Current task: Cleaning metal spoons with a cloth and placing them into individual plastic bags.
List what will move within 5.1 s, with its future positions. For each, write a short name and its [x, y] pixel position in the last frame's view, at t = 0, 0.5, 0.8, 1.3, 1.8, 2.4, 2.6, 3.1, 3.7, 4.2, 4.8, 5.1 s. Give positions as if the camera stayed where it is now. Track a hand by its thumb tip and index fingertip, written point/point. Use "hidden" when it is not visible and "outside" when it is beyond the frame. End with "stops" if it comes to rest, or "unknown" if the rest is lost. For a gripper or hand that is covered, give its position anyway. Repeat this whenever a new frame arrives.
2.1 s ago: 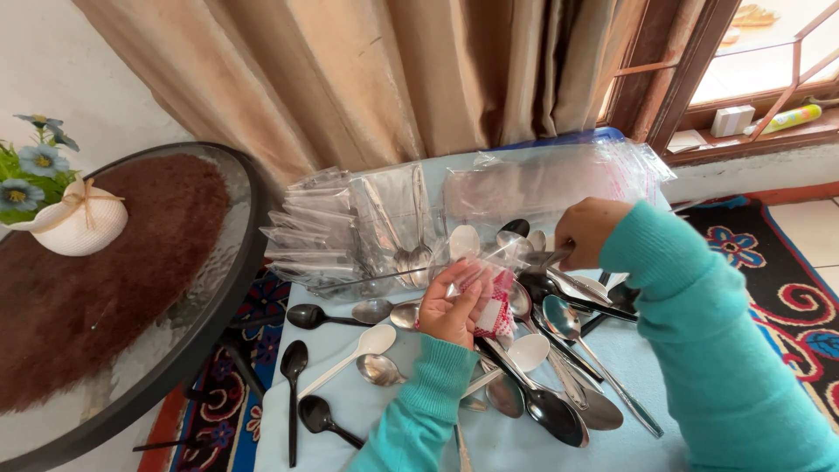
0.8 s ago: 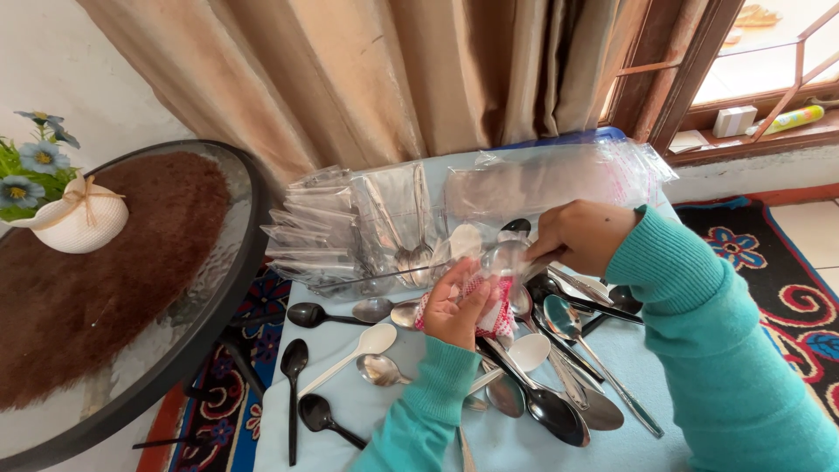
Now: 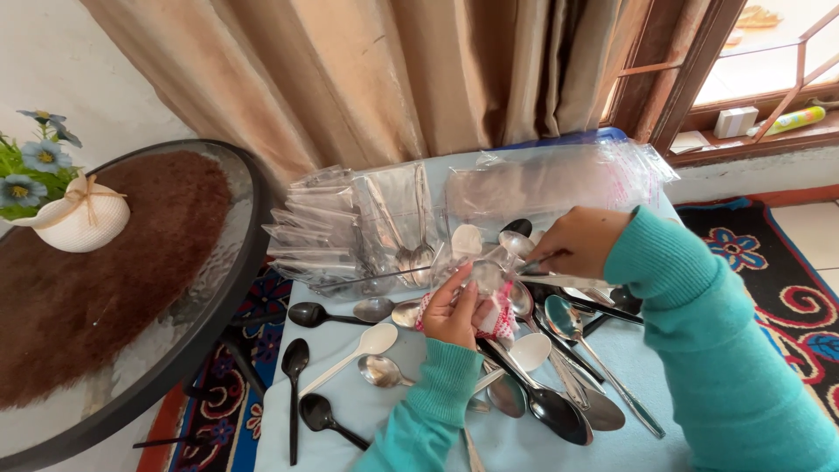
clear plastic bag: [475, 278] [474, 278] [473, 280] [475, 286] [468, 282] [472, 276] [474, 272] [470, 276] [480, 268] [513, 292] [499, 300] [486, 285]
pair of metal spoons: [522, 279] [526, 283] [523, 309] [532, 317] [520, 298] [499, 258] [493, 254] [483, 267] [488, 255] [523, 285] [503, 297] [489, 260]
left hand: [472, 284]/[464, 265] [472, 286]/[466, 269] [472, 286]/[466, 270] [477, 292]/[469, 268] [475, 297]/[473, 267] [511, 307]/[480, 258] [514, 311]/[495, 263] [521, 316]/[509, 266] [526, 321]/[543, 293] [517, 320]/[515, 296] [504, 297]/[499, 289] [485, 295]/[475, 289]
right hand: [542, 263]/[548, 269] [541, 262]/[560, 273] [531, 268]/[557, 279] [505, 270]/[522, 292] [496, 268]/[479, 263] [501, 253]/[520, 251] [505, 255]/[513, 252] [503, 275]/[468, 239] [505, 261]/[487, 239] [557, 281]/[509, 261] [532, 266]/[503, 253] [530, 248]/[533, 185]

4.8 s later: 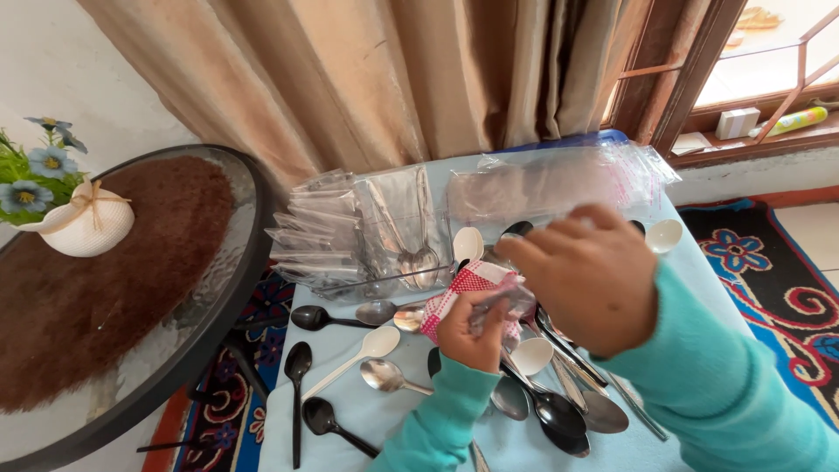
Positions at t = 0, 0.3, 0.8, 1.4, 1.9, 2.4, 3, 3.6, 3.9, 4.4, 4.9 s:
clear plastic bag: [501, 304] [488, 289] [500, 290] [549, 268] [569, 262] [482, 236] [495, 238] [506, 288] [526, 277] [529, 311] [532, 348]
pair of metal spoons: [505, 302] [491, 264] [501, 272] [543, 301] [561, 308] [499, 286] [504, 284] [512, 323] [530, 324] [524, 351] [531, 381]
left hand: [506, 301]/[501, 293] [487, 299]/[477, 293] [494, 309]/[480, 291] [538, 333]/[507, 294] [553, 340]/[550, 318] [497, 296]/[490, 301] [498, 303]/[485, 283] [528, 329]/[526, 300] [520, 337]/[522, 298] [517, 311]/[529, 330] [516, 300]/[512, 278]
right hand: [534, 270]/[504, 257] [531, 252]/[534, 190] [520, 267]/[524, 271] [568, 198]/[568, 200] [603, 182]/[595, 182] [588, 150]/[595, 106] [531, 272]/[519, 241] [528, 329]/[552, 248] [540, 306]/[547, 263] [546, 298]/[549, 264] [541, 302]/[537, 265]

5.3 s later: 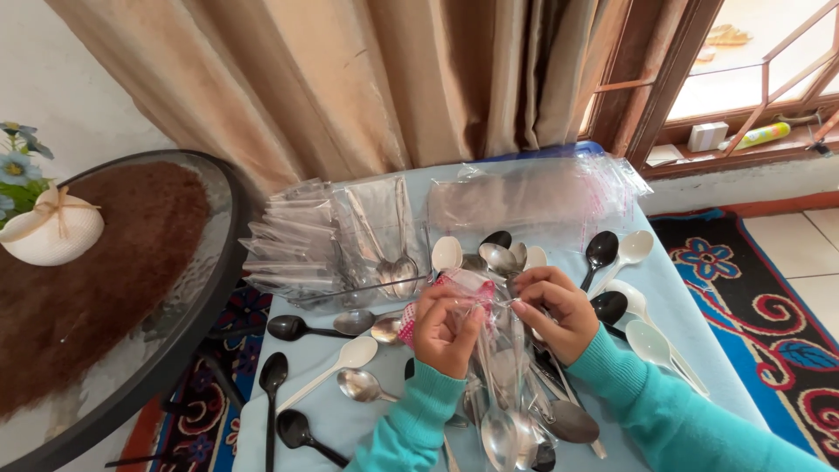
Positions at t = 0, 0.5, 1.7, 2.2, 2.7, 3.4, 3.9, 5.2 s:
red and white checkered cloth: [446, 288] [446, 288] [446, 288] [446, 288] [446, 288] [446, 288] [446, 288] [489, 300]
clear plastic bag: [509, 367] [506, 366] [379, 238] stops
pair of metal spoons: [506, 396] [508, 390] [382, 251] stops
round metal spoon: [559, 376] [559, 376] [559, 376] [559, 376] [559, 376] [559, 376] [530, 355] [458, 290]
left hand: [482, 311]/[474, 309] [470, 304]/[467, 304] [410, 291]/[437, 292] [422, 289]/[445, 293] [459, 318]/[468, 311] [502, 337]/[488, 317] [549, 380]/[535, 359] [457, 323]/[469, 318]
right hand: [517, 306]/[519, 306] [527, 310]/[520, 298] [389, 221]/[407, 206] [454, 301]/[457, 282] [487, 375]/[473, 335] [523, 323]/[523, 295] [558, 298]/[565, 291] [523, 303]/[518, 301]

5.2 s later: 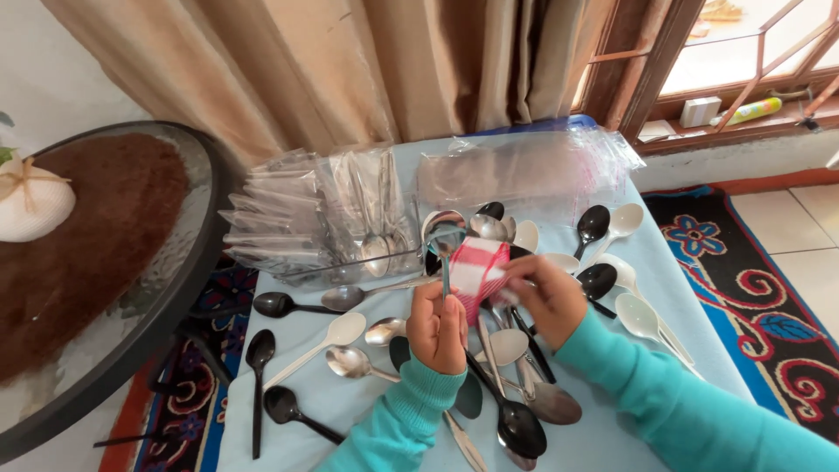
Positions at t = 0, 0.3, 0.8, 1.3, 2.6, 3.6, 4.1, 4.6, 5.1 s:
red and white checkered cloth: [477, 271] [506, 240] [492, 240] [492, 240] [492, 240] [492, 240] [492, 240] [532, 232] [474, 275]
round metal spoon: [444, 260] [417, 245] [412, 242] [412, 240] [413, 240] [503, 256] [464, 242] [464, 245] [485, 259]
round metal spoon: hidden hidden hidden hidden [494, 396] [530, 279] [472, 239] [476, 243] [494, 257]
left hand: [445, 300]/[458, 294] [425, 288]/[440, 283] [417, 284]/[432, 277] [417, 279]/[432, 281] [418, 277]/[433, 278] [484, 296]/[503, 272] [461, 286]/[467, 259] [461, 290]/[467, 266] [483, 306]/[485, 277]
right hand: [513, 279]/[508, 277] [566, 245]/[564, 245] [493, 333]/[519, 303] [502, 436]/[467, 383] [497, 398]/[495, 376] [533, 272]/[521, 275] [515, 275]/[512, 241] [568, 229]/[566, 234] [518, 305]/[516, 286]

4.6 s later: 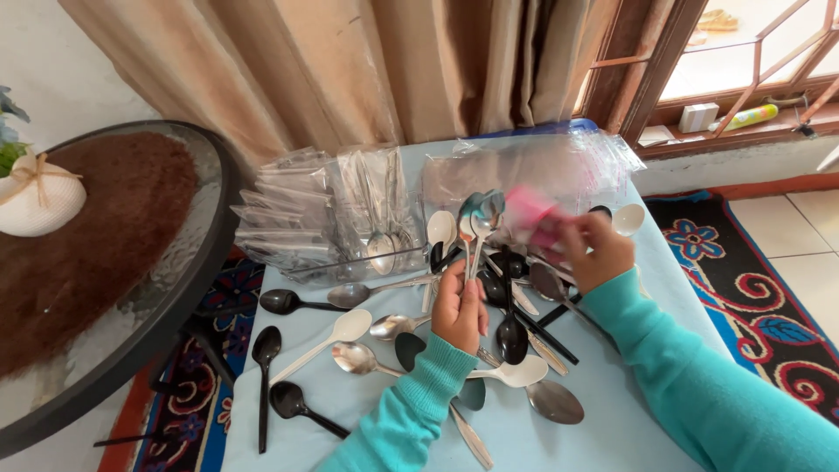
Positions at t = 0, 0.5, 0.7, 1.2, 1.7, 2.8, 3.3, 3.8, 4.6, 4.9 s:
red and white checkered cloth: [540, 223] [493, 250] [515, 252] [570, 252] [575, 266] [579, 255] [559, 263] [543, 267] [512, 244] [522, 245]
round metal spoon: [469, 241] [490, 255] [498, 261] [521, 277] [509, 295] [514, 297] [520, 273] [515, 265] [490, 232] [488, 230]
round metal spoon: [481, 239] [499, 252] [506, 257] [526, 271] [514, 293] [519, 294] [527, 262] [521, 255] [494, 227] [493, 225]
left hand: [466, 284]/[473, 260] [488, 299]/[490, 271] [510, 314]/[516, 286] [515, 307]/[518, 278] [514, 302]/[522, 301] [522, 307]/[515, 318] [520, 303]/[514, 317] [519, 301]/[516, 318] [497, 282]/[508, 294] [493, 279]/[504, 294]
right hand: [571, 226]/[569, 231] [524, 296]/[521, 278] [514, 299]/[537, 258] [533, 259]/[548, 242] [522, 279]/[555, 239] [543, 257]/[555, 241] [533, 265]/[540, 250] [525, 279]/[530, 263] [491, 230]/[504, 219] [496, 244]/[504, 228]

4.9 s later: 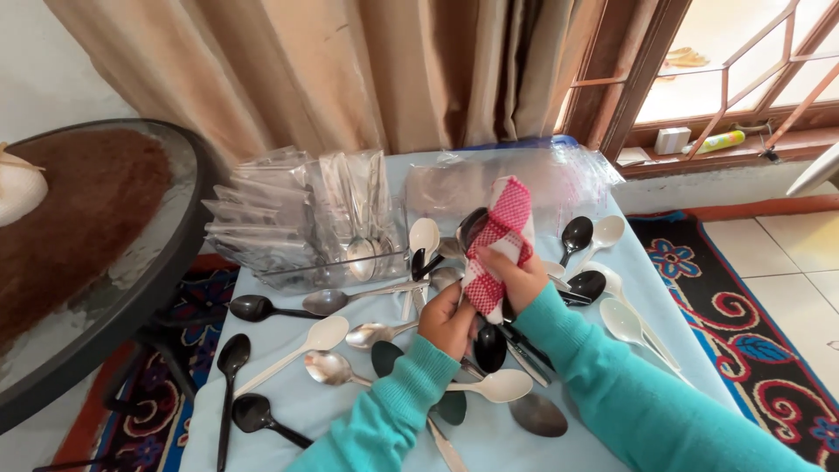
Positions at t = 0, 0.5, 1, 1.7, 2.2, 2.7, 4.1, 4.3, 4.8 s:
red and white checkered cloth: [499, 241] [495, 248] [515, 243] [518, 234] [515, 235] [505, 236] stops
round metal spoon: [468, 239] [465, 243] [477, 258] [469, 249] [468, 246] stops
round metal spoon: [473, 233] [471, 237] [485, 249] [476, 245] [474, 240] stops
left hand: [473, 289]/[484, 304] [469, 295]/[481, 312] [477, 306]/[490, 299] stops

